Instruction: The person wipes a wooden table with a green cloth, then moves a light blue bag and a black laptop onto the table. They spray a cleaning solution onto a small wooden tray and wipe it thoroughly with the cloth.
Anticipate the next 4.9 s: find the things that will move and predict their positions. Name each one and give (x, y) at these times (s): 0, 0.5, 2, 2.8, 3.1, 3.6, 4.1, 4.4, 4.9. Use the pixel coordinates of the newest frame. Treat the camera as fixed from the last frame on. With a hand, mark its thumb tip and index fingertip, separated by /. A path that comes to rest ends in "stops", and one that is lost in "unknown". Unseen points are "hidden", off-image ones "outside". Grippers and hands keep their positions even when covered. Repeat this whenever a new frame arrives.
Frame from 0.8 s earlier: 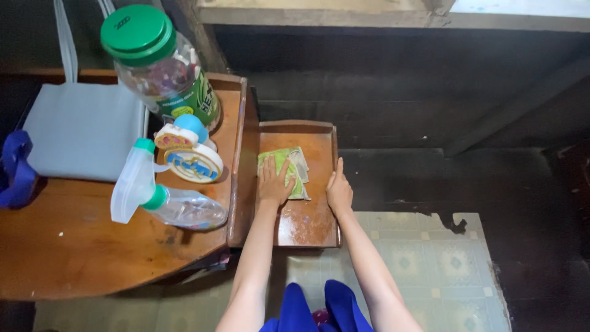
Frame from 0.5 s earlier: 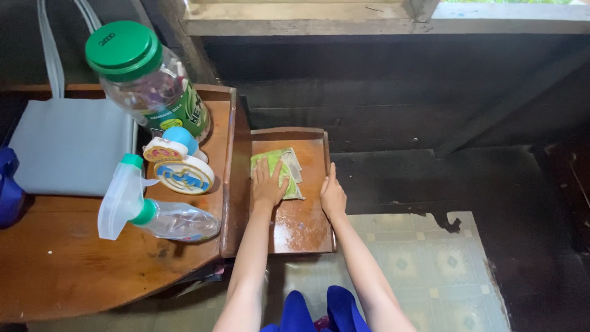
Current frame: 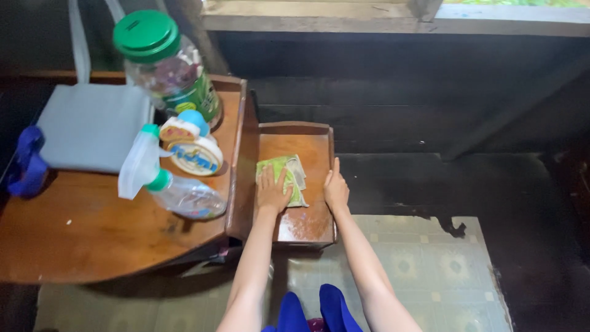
green cloth: (282, 181) (280, 194) (281, 180) (279, 188) (281, 174) (283, 163) (280, 186) (281, 192) (280, 175)
left hand: (292, 186)/(284, 170) (290, 200)/(283, 182) (291, 184)/(284, 168) (290, 193)/(282, 175) (292, 177)/(284, 160) (293, 167)/(285, 151) (289, 190)/(278, 170) (290, 195)/(279, 175) (290, 178)/(278, 161)

